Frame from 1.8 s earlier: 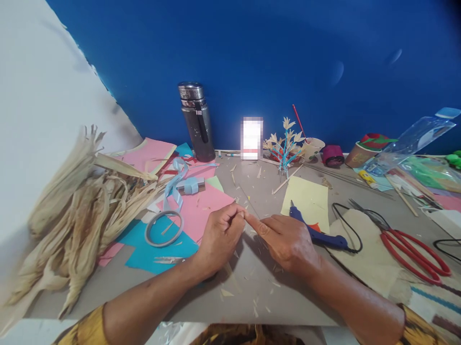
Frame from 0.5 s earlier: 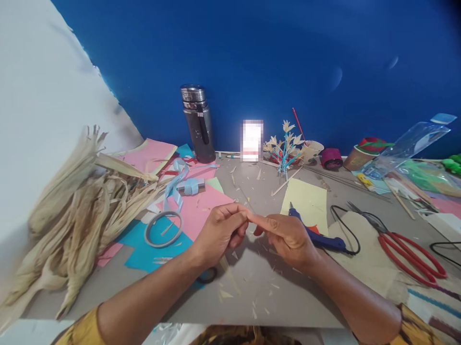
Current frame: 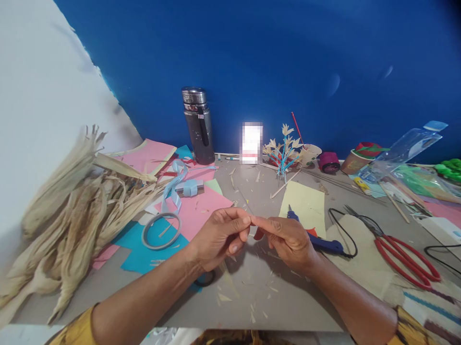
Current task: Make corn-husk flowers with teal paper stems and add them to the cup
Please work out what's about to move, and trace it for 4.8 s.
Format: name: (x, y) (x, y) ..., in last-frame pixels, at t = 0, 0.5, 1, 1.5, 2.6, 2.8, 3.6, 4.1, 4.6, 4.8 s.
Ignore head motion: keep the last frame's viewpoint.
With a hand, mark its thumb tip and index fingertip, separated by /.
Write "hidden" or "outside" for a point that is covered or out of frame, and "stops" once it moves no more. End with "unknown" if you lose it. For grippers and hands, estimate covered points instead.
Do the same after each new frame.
small pale strip: (253, 230) (253, 228) (253, 227) (252, 223) (257, 231) (256, 233) (261, 224) (255, 231) stops
left hand: (255, 219)/(250, 229) (243, 222)/(244, 227) (253, 222)/(255, 228) (253, 223)/(250, 237) (258, 228)/(253, 233) (257, 227)/(251, 234) (258, 225)/(258, 223) (249, 229)/(253, 237) (255, 221)/(252, 232) (258, 227)/(257, 230)
right hand: (267, 230)/(251, 218) (265, 222)/(251, 217) (260, 230)/(245, 228) (261, 240)/(267, 252) (258, 226)/(258, 236) (259, 227)/(258, 237) (263, 221)/(265, 235) (259, 230)/(262, 244) (260, 225)/(264, 243) (261, 226)/(266, 245)

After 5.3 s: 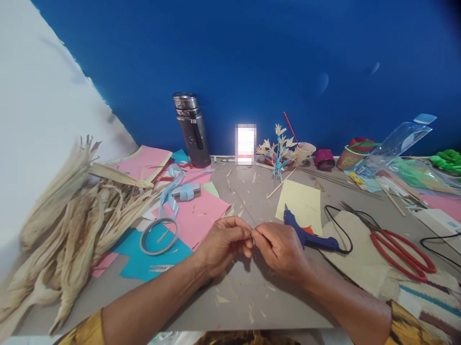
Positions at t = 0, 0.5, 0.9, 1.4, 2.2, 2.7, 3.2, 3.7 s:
left hand: (253, 236)/(252, 235) (255, 229)/(255, 233) (252, 227)/(252, 237) (248, 233)/(241, 247) unknown
right hand: (255, 232)/(258, 249) (257, 228)/(261, 247) (255, 230)/(258, 248) (255, 232)/(255, 248) (254, 230)/(251, 239) (247, 232)/(253, 240) (252, 224)/(254, 239) (257, 223)/(254, 232)

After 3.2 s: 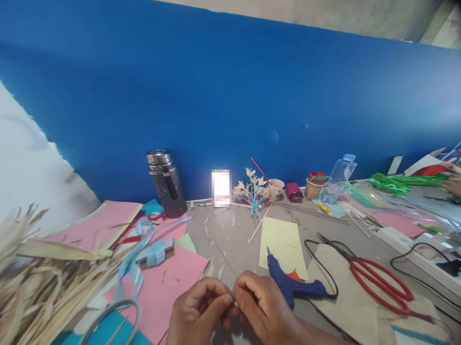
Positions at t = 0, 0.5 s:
right hand: (233, 288)/(238, 307) (239, 283)/(238, 296)

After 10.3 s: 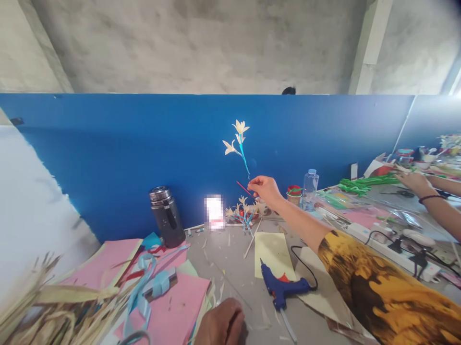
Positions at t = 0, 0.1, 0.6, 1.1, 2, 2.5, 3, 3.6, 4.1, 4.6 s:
corn-husk flower sprig with teal stem: (241, 147) (242, 163) (248, 200) (244, 198) (244, 205) stops
right hand: (248, 188)/(250, 188) (248, 201)/(250, 202) (250, 222)/(251, 221) (249, 221)/(250, 218) (248, 258)/(250, 262) (232, 291)/(233, 305) (235, 309)/(232, 324) (229, 297)/(235, 309) outside outside

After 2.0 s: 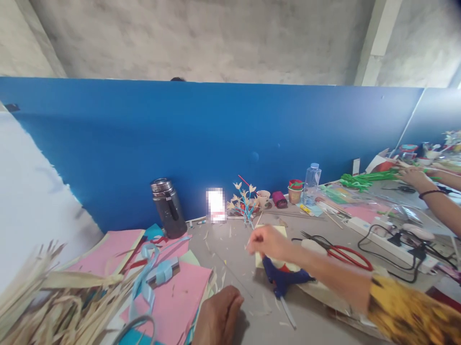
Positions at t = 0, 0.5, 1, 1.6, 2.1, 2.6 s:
left hand: (238, 294)/(238, 311) (230, 285)/(236, 286) (227, 294)/(231, 307) (218, 288)/(219, 303) (221, 291)/(232, 290) (151, 274)/(156, 281)
right hand: (249, 250)/(251, 253) (233, 280)/(234, 293) (236, 296)/(233, 311) (231, 286)/(236, 297) (231, 336)/outside outside

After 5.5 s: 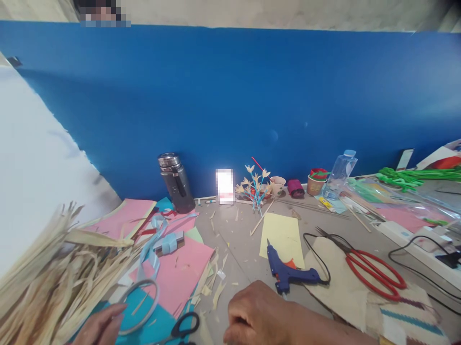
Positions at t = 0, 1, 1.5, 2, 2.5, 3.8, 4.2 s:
thin grey tape roll: (137, 306) (130, 301) (126, 298) (145, 300) (151, 306) (148, 309) (148, 309)
small pale strip: hidden hidden hidden hidden hidden (230, 273) (222, 280)
right hand: outside/(237, 337) (228, 323)/(238, 329) (231, 324)/(239, 333) (231, 326)/(237, 337) (235, 294)/(235, 298) (237, 277)/(234, 271) (227, 283)/(231, 297)

